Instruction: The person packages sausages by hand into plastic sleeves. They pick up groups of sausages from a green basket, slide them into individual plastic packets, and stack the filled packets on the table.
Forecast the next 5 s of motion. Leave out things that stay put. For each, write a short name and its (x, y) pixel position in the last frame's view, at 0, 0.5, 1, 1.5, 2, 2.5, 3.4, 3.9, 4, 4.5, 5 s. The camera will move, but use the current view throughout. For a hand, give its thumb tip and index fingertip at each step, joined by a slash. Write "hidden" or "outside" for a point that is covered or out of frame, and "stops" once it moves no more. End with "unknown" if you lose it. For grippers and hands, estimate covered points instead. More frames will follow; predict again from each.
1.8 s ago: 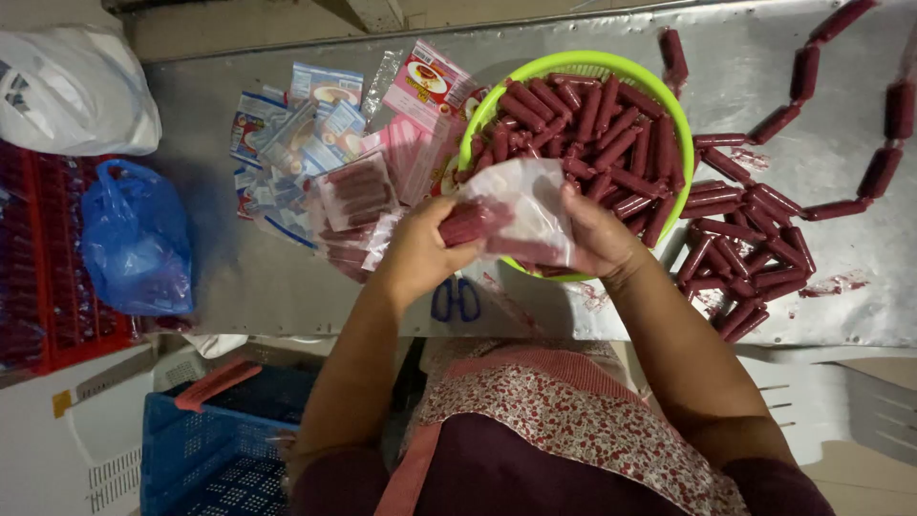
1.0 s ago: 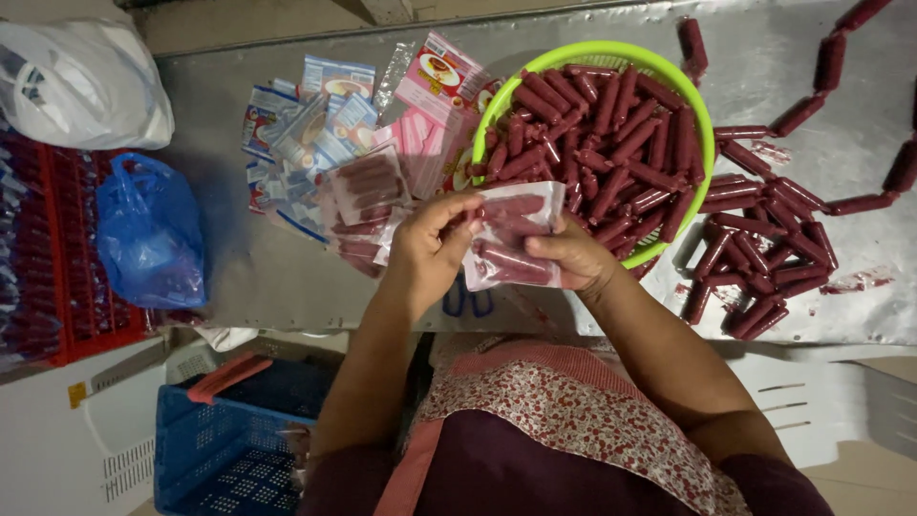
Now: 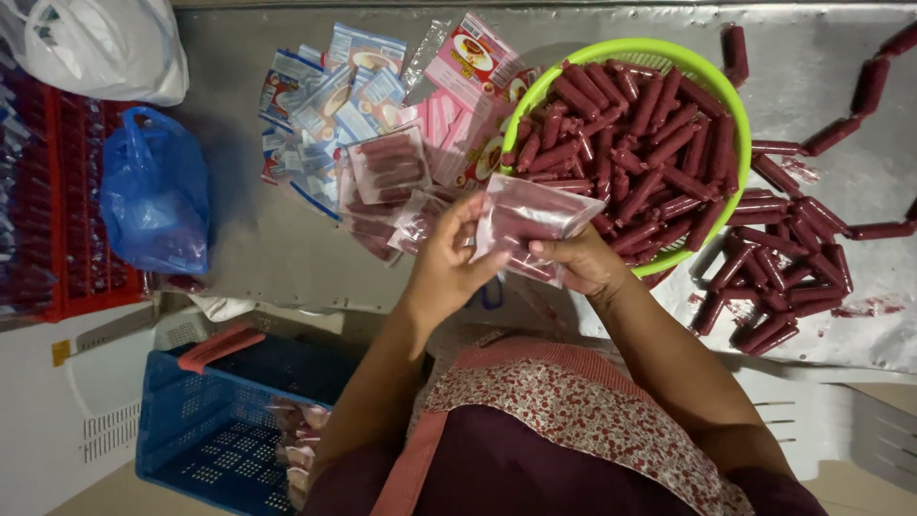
pink plastic packet: (530, 228) (521, 243) (435, 227) (395, 194) stops
bunch of red sausages: (527, 232) (518, 251) (434, 230) (398, 196) stops
pink plastic packet: hidden hidden hidden hidden (448, 127) (445, 115) (437, 140) (504, 231) (517, 269) (560, 262) (630, 264)
left hand: (508, 260)/(478, 194) (500, 251)/(469, 206) (420, 214)/(424, 217) (359, 169)/(348, 162) (455, 157)/(432, 140) (458, 150)/(426, 127) (442, 169)/(441, 157) (514, 268)/(501, 271) (528, 275)/(514, 271) (566, 286)/(556, 268) (608, 255)/(593, 232)
right hand: (521, 248)/(521, 206) (526, 237)/(513, 210) (511, 269)/(503, 256) (536, 282)/(529, 267) (543, 288)/(532, 268) (546, 284)/(534, 264) (525, 245)/(519, 215) (531, 274)/(532, 274) (537, 287)/(541, 285) (551, 263)/(555, 277) (662, 267)/(663, 261)

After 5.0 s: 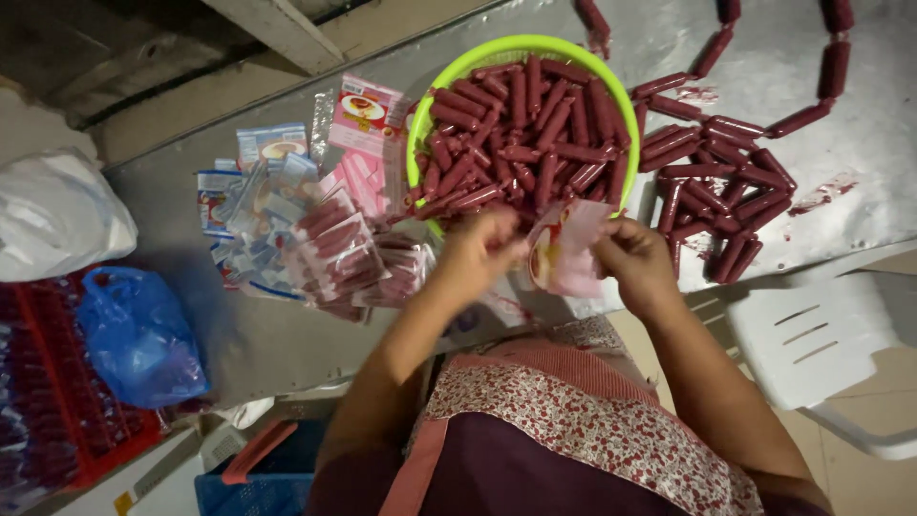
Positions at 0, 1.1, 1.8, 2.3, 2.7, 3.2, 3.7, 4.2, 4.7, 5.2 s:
pink plastic packet: (567, 248) (646, 225) (689, 206) (678, 168) (574, 171) (556, 174) (536, 187) (531, 195) (526, 185) (525, 209)
bunch of red sausages: hidden (458, 123) (504, 93) (491, 110) (529, 234) (505, 232) (500, 225) (514, 214) (530, 221) (526, 221)
left hand: (530, 252)/(511, 236) (467, 132)/(461, 110) (562, 96)/(529, 71) (542, 113)/(486, 80) (530, 241)/(541, 196) (508, 256)/(490, 180) (512, 249)/(502, 180) (502, 227)/(489, 187) (509, 219)/(505, 210) (512, 225)/(512, 194)
right hand: (597, 240)/(597, 234) (694, 199)/(698, 191) (732, 178)/(743, 163) (691, 131)/(688, 105) (563, 167)/(544, 153) (518, 189)/(500, 182) (503, 192)/(487, 186) (520, 184)/(502, 177) (512, 193)/(501, 182) (524, 209)/(525, 194)

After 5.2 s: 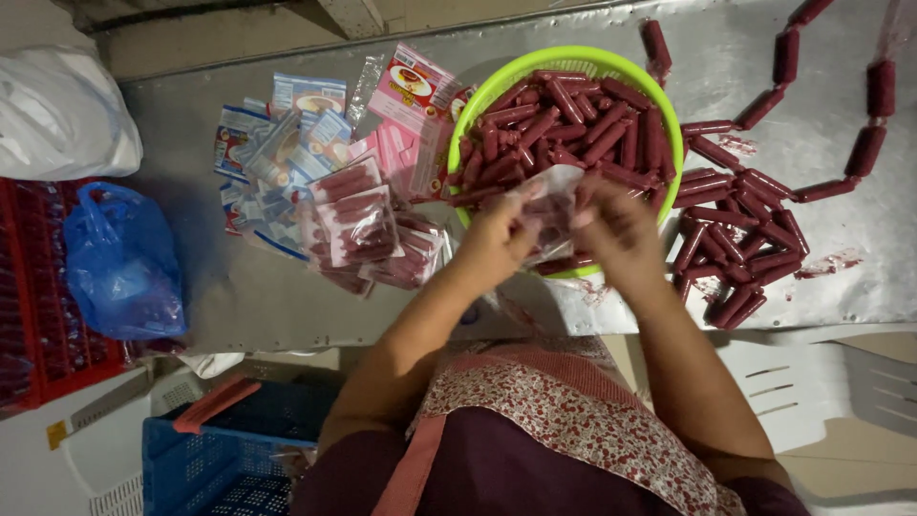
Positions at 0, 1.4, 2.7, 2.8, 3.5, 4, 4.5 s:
pink plastic packet: (549, 215) (505, 241) (354, 227) stops
bunch of red sausages: (547, 226) (505, 244) (356, 229) stops
pink plastic packet: (410, 87) (410, 87) (410, 87) (410, 87) (400, 96) (470, 200) (526, 276)
left hand: (546, 227)/(554, 197) (461, 195)/(459, 176) (428, 173)/(410, 162) (420, 166)/(405, 157) (400, 132)/(395, 134) (459, 234)/(469, 225) (512, 271)/(499, 262)
right hand: (570, 213)/(573, 199) (549, 211)/(516, 218) (617, 232)/(610, 218) (616, 237)/(611, 221) (592, 254)/(586, 242) (500, 260)/(494, 215) (511, 277)/(520, 279)

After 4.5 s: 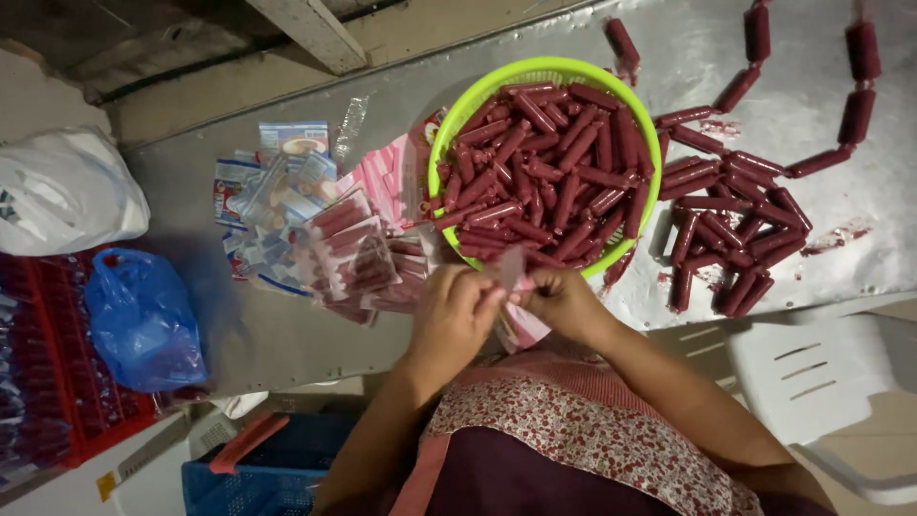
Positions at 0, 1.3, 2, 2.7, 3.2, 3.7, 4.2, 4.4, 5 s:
pink plastic packet: (513, 297) (716, 247) (718, 205) (575, 183) (562, 209) (546, 215) (527, 223) (508, 227) (497, 239)
bunch of red sausages: hidden (591, 122) (593, 121) (548, 249) (529, 252) (531, 233) (515, 241) (503, 240) (494, 239)
left hand: (502, 292)/(489, 284) (636, 154)/(599, 108) (596, 151)/(590, 104) (552, 267)/(578, 203) (529, 263)/(539, 206) (535, 254)/(527, 207) (508, 247)/(509, 219) (494, 253)/(498, 220) (453, 250)/(459, 207)
right hand: (505, 296)/(514, 297) (750, 232)/(758, 227) (739, 190)/(745, 171) (576, 193)/(572, 193) (553, 214)/(547, 211) (545, 212)/(533, 209) (520, 214)/(505, 214) (508, 244)/(502, 211) (511, 231)/(507, 229)

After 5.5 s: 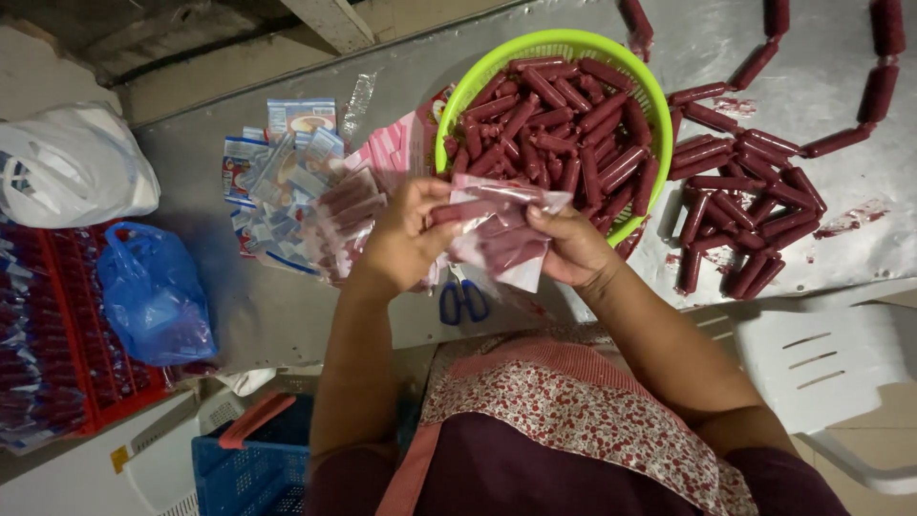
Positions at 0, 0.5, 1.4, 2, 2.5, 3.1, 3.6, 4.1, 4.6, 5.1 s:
pink plastic packet: (502, 229) (511, 201) (464, 245) (437, 242) stops
bunch of red sausages: (494, 226) (512, 203) (464, 246) (441, 245) stops
pink plastic packet: hidden hidden hidden hidden hidden (401, 179) (417, 220) (435, 218) (505, 180) (600, 171)
pink plastic packet: hidden hidden hidden hidden hidden hidden hidden (422, 226) (414, 198) (405, 178)
left hand: (453, 240)/(440, 197) (490, 186)/(481, 167) (455, 221)/(454, 218) (414, 211)/(402, 196) (418, 179)/(408, 177) (388, 185)/(386, 203) (403, 190)/(398, 197) (451, 219)/(418, 215) (410, 154)/(395, 173) (383, 156)/(371, 156)
right hand: (525, 211)/(509, 193) (536, 171)/(505, 165) (484, 214)/(469, 214) (557, 237)/(547, 215) (582, 232)/(573, 214) (291, 248)/(276, 249) (448, 199)/(422, 169) (448, 219)/(446, 199) (539, 175)/(537, 162) (607, 182)/(607, 185)

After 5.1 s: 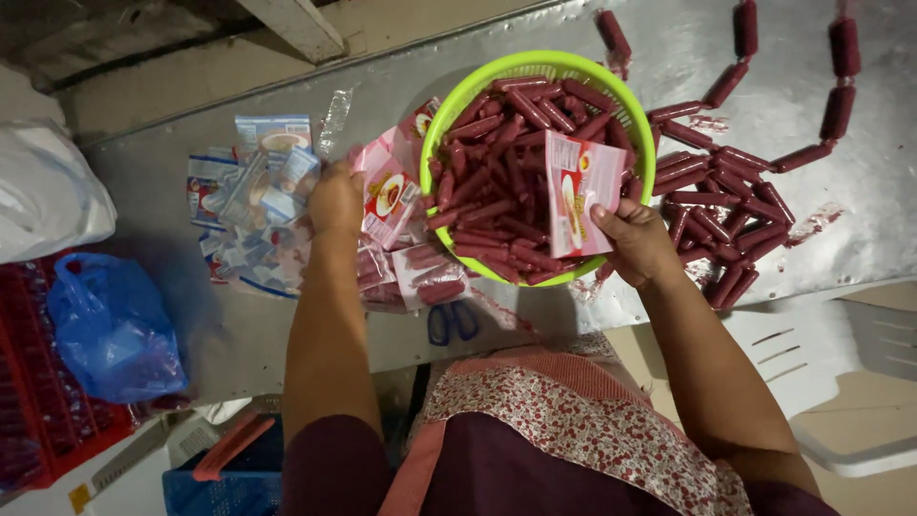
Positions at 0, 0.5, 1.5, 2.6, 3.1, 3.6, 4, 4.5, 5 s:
pink plastic packet: (583, 193) (538, 214) (703, 258) (625, 195) (584, 202) (568, 197) (589, 212) (606, 214) (607, 210)
pink plastic packet: (384, 198) (397, 180) stops
bunch of red sausages: hidden hidden (533, 149) (505, 162) (524, 176) (517, 180) (557, 190) (585, 193) (555, 174)
left hand: (361, 175)/(349, 176) (479, 215)/(472, 208) (589, 197)/(551, 137) (509, 164)/(494, 142) (526, 167)/(502, 156) (515, 172)/(498, 163) (563, 192)/(546, 179) (607, 208)/(586, 187) (551, 194)/(550, 160)
right hand: (591, 205)/(590, 207) (562, 223)/(574, 226) (754, 238)/(755, 228) (653, 164)/(652, 148) (582, 162)/(579, 150) (578, 166)/(575, 151) (586, 172)/(576, 167) (615, 169)/(608, 164) (621, 169)/(612, 165)

